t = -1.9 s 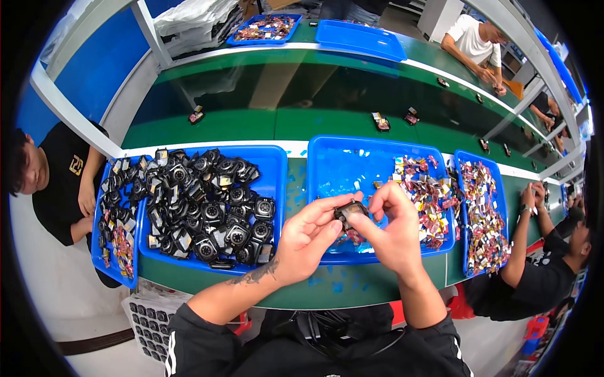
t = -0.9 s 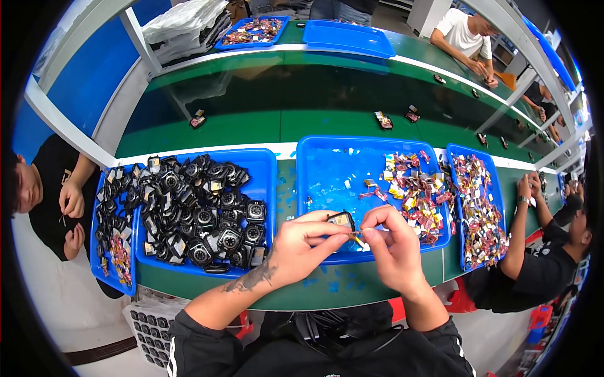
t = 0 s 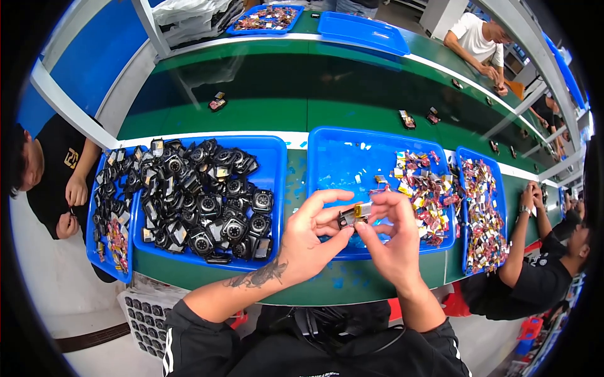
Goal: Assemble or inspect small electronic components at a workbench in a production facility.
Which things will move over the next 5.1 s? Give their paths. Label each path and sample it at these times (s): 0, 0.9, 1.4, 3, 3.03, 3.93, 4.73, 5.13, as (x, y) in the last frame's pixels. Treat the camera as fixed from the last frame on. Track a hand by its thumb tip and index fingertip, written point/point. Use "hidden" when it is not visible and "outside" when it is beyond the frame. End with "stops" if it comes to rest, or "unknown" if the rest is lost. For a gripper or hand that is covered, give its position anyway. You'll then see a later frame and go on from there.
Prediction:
black watch casing with circuit board: (352, 216) (307, 169) (296, 166) (446, 122) stops
black watch casing: hidden hidden hidden (250, 172) (251, 169) (332, 230) (338, 218) (318, 205)
red circuit board with battery: hidden hidden hidden (396, 204) (394, 208) (355, 237) (360, 227) (359, 230)
left hand: (352, 233)/(349, 196) (313, 179)/(308, 157) (295, 167)/(279, 139) (242, 162)/(237, 157) (245, 159)/(241, 156) (352, 231)/(355, 225) (358, 215)/(361, 206) (332, 206)/(322, 194)
right hand: (359, 224)/(373, 201) (326, 175)/(324, 152) (322, 169)/(321, 145) (414, 203)/(415, 200) (410, 206)/(413, 203) (371, 230)/(371, 226) (368, 216)/(367, 202) (345, 238)/(339, 228)

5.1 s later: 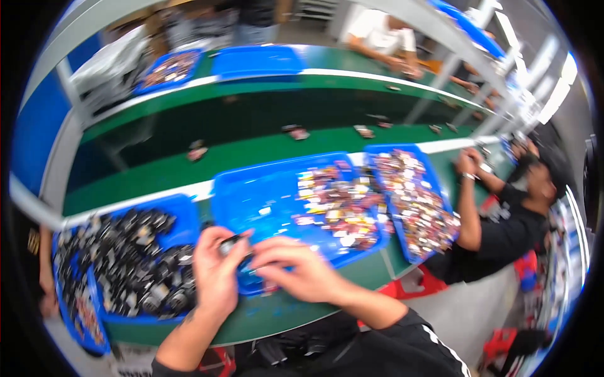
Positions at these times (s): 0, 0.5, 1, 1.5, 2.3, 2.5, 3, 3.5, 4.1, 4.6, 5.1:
black watch casing: (231, 246) (232, 245) (237, 251) (252, 256) (217, 266) (227, 266) (225, 272) (214, 265) (259, 268) (278, 272) (297, 274)
red circuit board with battery: (222, 272) (234, 276) (245, 279) (259, 285) (228, 285) (237, 285) (228, 292) (220, 287) hidden hidden hidden
left hand: (244, 244)/(232, 235) (233, 247)/(232, 234) (260, 254)/(266, 230) (261, 259)/(270, 236) (266, 257)/(275, 242) (268, 261)/(272, 250) (278, 264)/(280, 251) (278, 262)/(279, 239) (272, 248)/(273, 232) (259, 246)/(258, 233) (276, 247)/(275, 221)
right hand: (264, 270)/(256, 263) (255, 262)/(248, 252) (272, 251)/(270, 245) (271, 253)/(293, 251) (290, 258)/(288, 251) (293, 259)/(290, 253) (289, 258)/(293, 237) (286, 249)/(296, 233) (279, 240)/(288, 229) (264, 251)/(269, 236) (289, 244)/(298, 224)

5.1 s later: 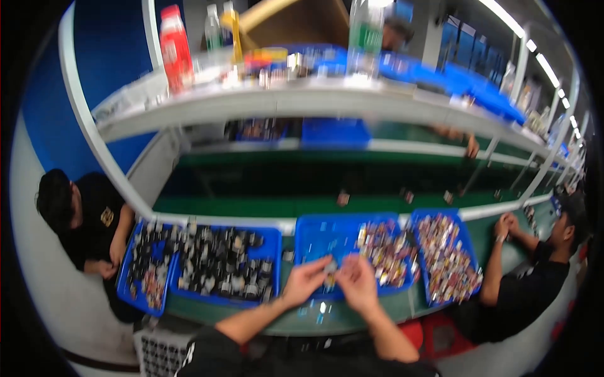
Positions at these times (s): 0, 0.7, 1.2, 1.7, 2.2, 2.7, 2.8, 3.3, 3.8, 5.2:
black watch casing: (331, 268) (314, 260) (301, 261) (319, 205) (319, 199) stops
red circuit board with battery: hidden (316, 269) (301, 269) (317, 206) (317, 200) stops
black watch casing: (288, 255) (288, 255) (288, 255) (286, 254) (283, 253) (305, 254) (308, 252) (315, 260) (313, 269) (308, 262)
red circuit board with battery: hidden hidden hidden hidden hidden (365, 239) (358, 254) (329, 274) (326, 273) (322, 272)
left hand: (325, 275)/(328, 258) (322, 280)/(326, 263) (318, 276)/(317, 257) (286, 263)/(295, 245) (284, 259)/(284, 243) (307, 253)/(312, 244) (315, 260)/(323, 255) (328, 270)/(328, 266) (326, 270)/(329, 271) (314, 263)/(316, 260)
right hand: (334, 275)/(343, 262) (329, 277)/(340, 263) (322, 275)/(329, 257) (325, 209)/(333, 197) (362, 229)/(363, 227) (367, 238)/(368, 235) (360, 246)/(360, 244) (332, 262)/(334, 260) (346, 262)/(346, 261) (331, 265)/(333, 262)

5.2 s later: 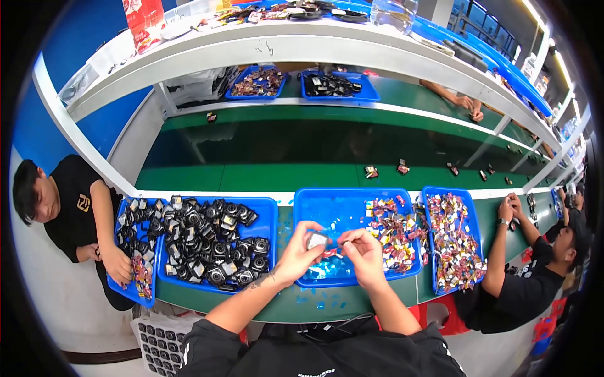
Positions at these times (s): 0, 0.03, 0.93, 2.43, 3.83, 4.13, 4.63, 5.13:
black watch casing: (316, 241) (313, 239) (316, 236) (328, 236) (328, 247) (325, 241) (332, 245) (324, 219)
red circuit board with battery: (331, 253) (332, 250) (324, 255) (335, 258) (326, 254) (329, 256) (331, 255) (325, 224)
left hand: (322, 242)/(325, 239) (319, 238)/(321, 232) (321, 237)/(322, 223) (325, 250)/(329, 231) (329, 254)/(335, 251) (327, 252)/(333, 244) (330, 255)/(333, 235) (313, 242)/(302, 211)
right hand: (343, 246)/(344, 242) (345, 244)/(347, 240) (330, 246)/(329, 239) (333, 245)/(334, 241) (340, 249)/(345, 229) (339, 250)/(344, 226) (338, 247)/(346, 228) (330, 225)/(330, 201)

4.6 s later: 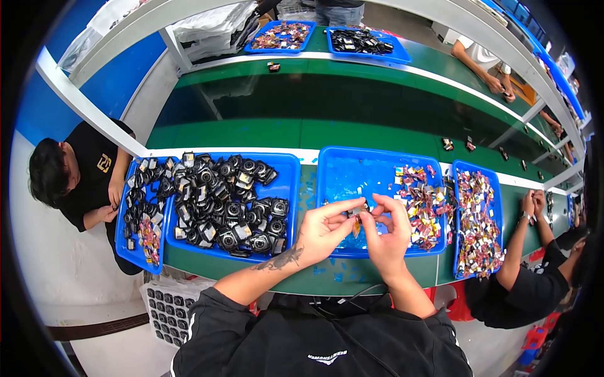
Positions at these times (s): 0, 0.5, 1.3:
black watch casing: (359, 212) (351, 182) (377, 132)
red circuit board with battery: (357, 223) (351, 188) (373, 133)
left hand: (354, 223)/(359, 201) (337, 207)/(328, 172) (328, 187)/(331, 182)
right hand: (364, 215)/(375, 195) (357, 189)/(358, 163) (344, 194)/(341, 187)

